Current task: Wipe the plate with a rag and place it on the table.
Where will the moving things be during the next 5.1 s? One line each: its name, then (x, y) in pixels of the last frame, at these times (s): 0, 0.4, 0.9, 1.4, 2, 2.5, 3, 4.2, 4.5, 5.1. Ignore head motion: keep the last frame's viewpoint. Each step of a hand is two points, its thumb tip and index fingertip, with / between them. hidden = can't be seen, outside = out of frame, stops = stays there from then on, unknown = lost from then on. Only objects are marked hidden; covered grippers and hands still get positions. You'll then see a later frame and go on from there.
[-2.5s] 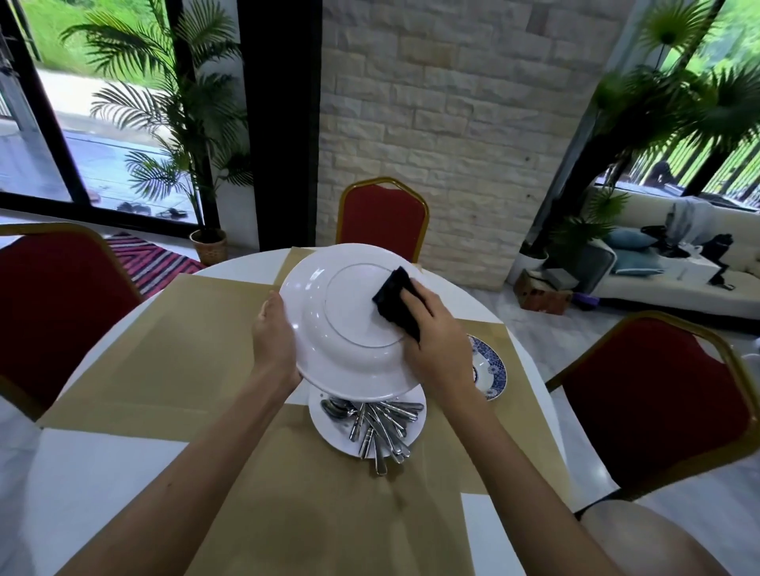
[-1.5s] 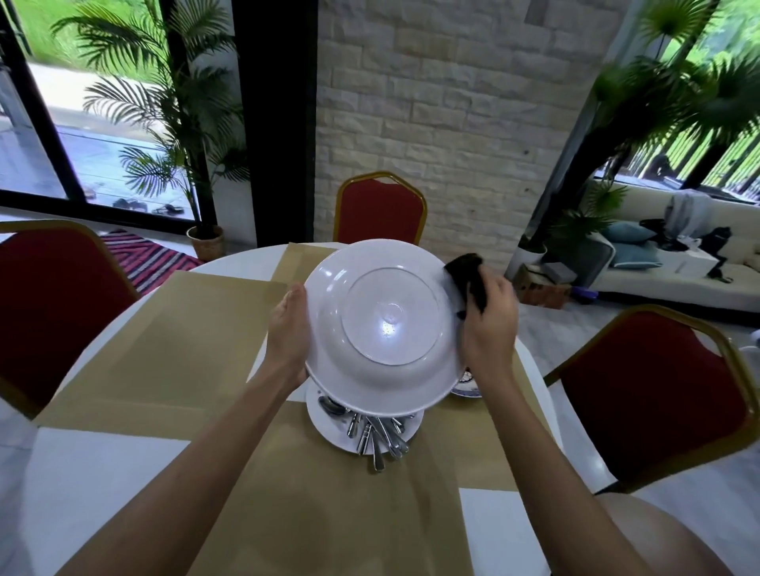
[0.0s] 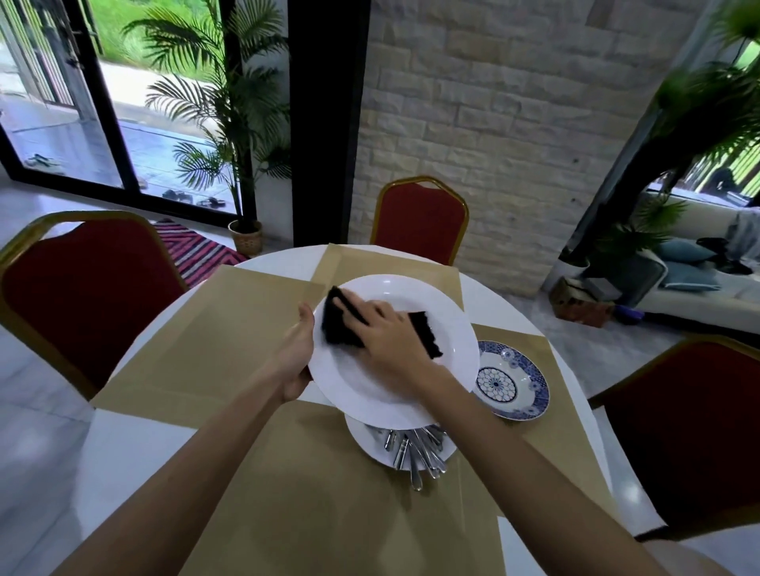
plain white plate: (394, 350) (359, 336) (312, 323) (282, 332) (287, 339) (278, 339) stops
black rag: (356, 323) (377, 385) (357, 299) (328, 318) (328, 323) (399, 296) (434, 314) (396, 303) (366, 329) (408, 398)
white dish with navy scalloped rim: hidden hidden (407, 319) (407, 319) (407, 319) (407, 319) (406, 322) (374, 345) (383, 360) (362, 366)
left hand: (309, 299)/(345, 312) (290, 301)/(314, 313) (253, 294)/(269, 303) (239, 322)/(236, 319) (243, 330)/(237, 330) (296, 307)/(292, 292) (373, 320)/(367, 315) (318, 324)/(335, 323) (318, 331)/(340, 328) (301, 336)/(322, 336)
right hand: (348, 340)/(337, 302) (379, 383)/(358, 376) (350, 311)/(359, 291) (323, 327)/(330, 311) (324, 329)/(330, 316) (389, 296)/(400, 288) (434, 314)/(438, 313) (405, 311)/(409, 283) (379, 345)/(372, 309) (418, 394)/(398, 377)

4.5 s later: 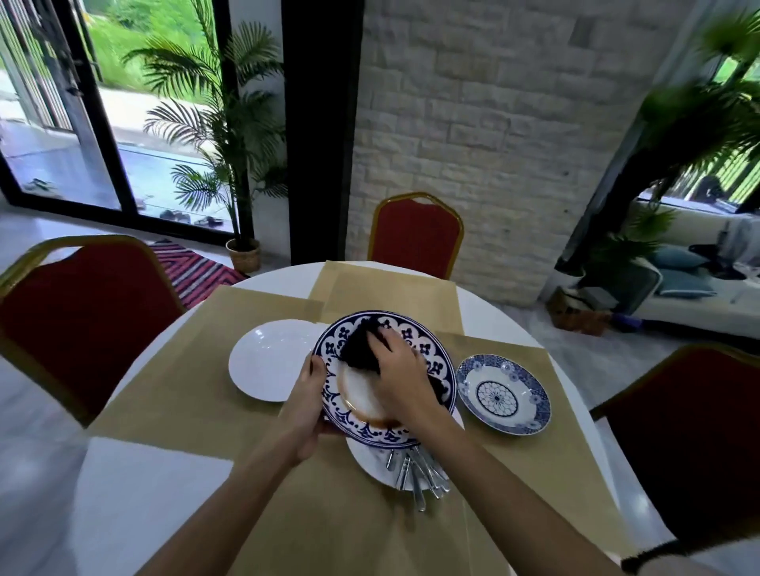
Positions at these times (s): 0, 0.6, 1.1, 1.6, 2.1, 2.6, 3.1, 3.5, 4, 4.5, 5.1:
black rag: (365, 347) (409, 415) (363, 370) (406, 433) (430, 382) (420, 417) (516, 332) (497, 390) (388, 380) (445, 298) (481, 330)
white dish with navy scalloped rim: (382, 378) (361, 385) (388, 395) (364, 388) (382, 362) (383, 388) (424, 339) (398, 333) (398, 331) (419, 387) (413, 376)
left hand: (318, 351)/(339, 347) (300, 356)/(321, 356) (318, 361)/(349, 364) (294, 350)/(318, 349) (318, 332)/(340, 331) (339, 360)/(357, 377) (336, 335)/(373, 332) (322, 312)/(357, 314) (336, 328)/(379, 337) (356, 342)/(383, 351) (350, 336)/(373, 338)
right hand: (378, 363)/(370, 326) (418, 412)/(398, 395) (362, 387)/(345, 352) (418, 426)/(398, 418) (422, 398)/(426, 361) (439, 439)/(441, 415) (477, 307)/(447, 300) (483, 366)/(459, 375) (375, 402)/(369, 347) (434, 304)/(434, 315) (466, 325)/(460, 332)

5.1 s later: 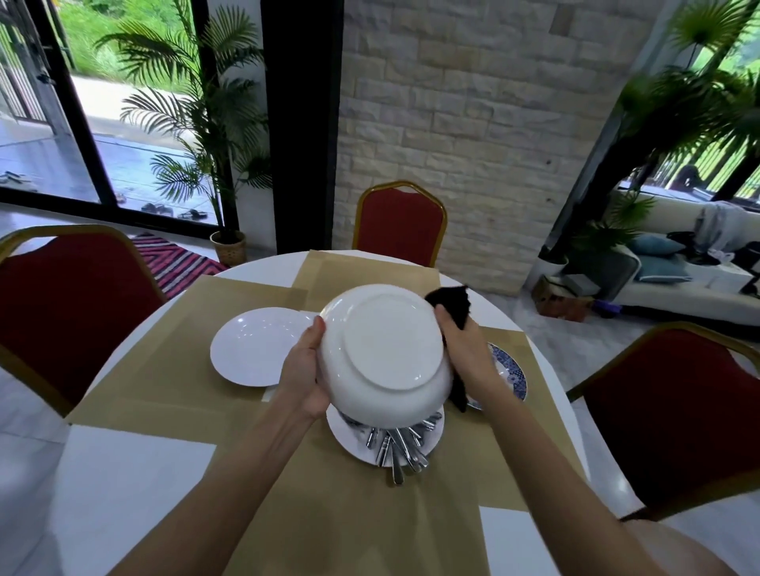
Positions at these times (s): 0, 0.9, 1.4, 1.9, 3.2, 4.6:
black rag: (452, 309) (429, 290) (463, 338) (441, 328) (425, 393) (420, 292)
white dish with navy scalloped rim: (386, 354) (411, 405) (386, 315) (377, 300) (396, 360) (376, 289)
left hand: (324, 317)/(348, 318) (388, 317)/(398, 343) (330, 289)/(348, 290) (325, 295)/(341, 291) (341, 333)/(366, 347) (347, 292)/(351, 285)
right hand: (437, 304)/(433, 312) (423, 316)/(412, 312) (444, 332)/(455, 323) (416, 328)/(431, 315) (441, 397)/(390, 361) (405, 291)/(413, 293)

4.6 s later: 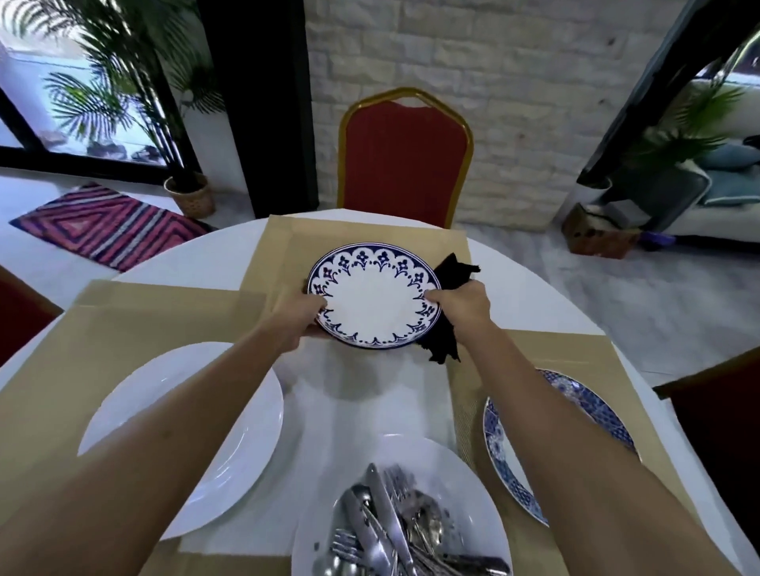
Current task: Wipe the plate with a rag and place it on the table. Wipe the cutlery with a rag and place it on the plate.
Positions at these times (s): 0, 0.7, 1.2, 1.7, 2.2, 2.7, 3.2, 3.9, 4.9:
black rag: (449, 297) (445, 315) outside outside outside outside outside outside outside
white dish with navy scalloped rim: (374, 296) (371, 319) stops
silver fork: hidden hidden hidden outside outside outside outside outside (184, 515)
left hand: (323, 308)/(330, 292) (328, 340)/(317, 315) outside outside outside outside outside outside outside/(163, 553)
right hand: (424, 298)/(437, 298) (432, 302)/(435, 298) (481, 551)/(486, 554) outside outside outside/(450, 571) outside outside (437, 573)/(457, 543)

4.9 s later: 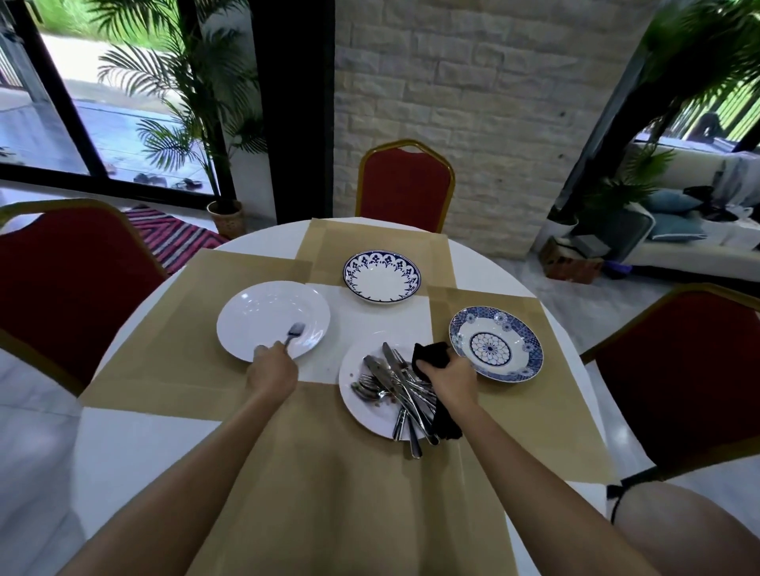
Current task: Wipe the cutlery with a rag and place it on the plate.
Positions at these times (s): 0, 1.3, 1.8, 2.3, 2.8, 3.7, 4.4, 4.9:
black rag: (435, 374) (448, 369) (448, 371) (428, 348) (474, 281) (470, 289) (460, 362) (470, 337)
silver fork: (290, 338) (258, 345) stops
silver table knife: hidden (411, 382) (412, 387) (420, 346) (439, 348) (451, 351) (385, 319) (394, 327)
left hand: (278, 355)/(280, 354) (418, 396)/(406, 406) (412, 410)/(413, 420) (412, 376)/(422, 388) (421, 385)/(436, 396) (438, 374)/(452, 391) (426, 331)/(427, 327) (395, 325)/(399, 327)
right hand: (417, 361)/(429, 359) (440, 357)/(444, 358) (439, 363)/(441, 363) (415, 355)/(424, 342) (465, 282)/(472, 286) (459, 294)/(472, 293) (447, 354)/(441, 336) (454, 334)/(454, 326)

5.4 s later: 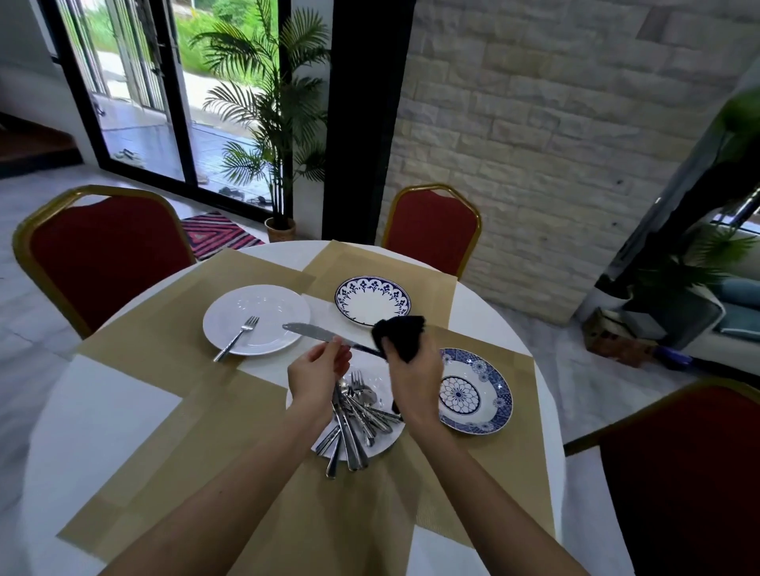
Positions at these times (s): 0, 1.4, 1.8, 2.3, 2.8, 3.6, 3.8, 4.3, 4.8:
black rag: (399, 337) (399, 353) (390, 376) (382, 384) (375, 378) (404, 401) (400, 412) (370, 363) (381, 336)
silver table knife: (344, 342) (334, 348) (327, 337) (267, 335) (258, 332) stops
silver table knife: hidden hidden hidden (341, 415) (341, 415) (341, 415) (333, 408) (338, 381) (352, 381)
left hand: (337, 339)/(343, 343) (330, 344)/(337, 341) (331, 335)/(328, 330) (272, 346)/(262, 341) (249, 345)/(250, 347) (350, 418)/(332, 430) (335, 410)/(330, 422) (334, 386)/(338, 397) (340, 391)/(349, 403)
right hand: (385, 335)/(395, 330) (387, 343)/(400, 339) (380, 357)/(387, 354) (369, 370)/(375, 371) (364, 362)/(371, 361) (395, 385)/(401, 386) (391, 393)/(397, 395) (351, 365)/(365, 355) (370, 342)/(382, 332)

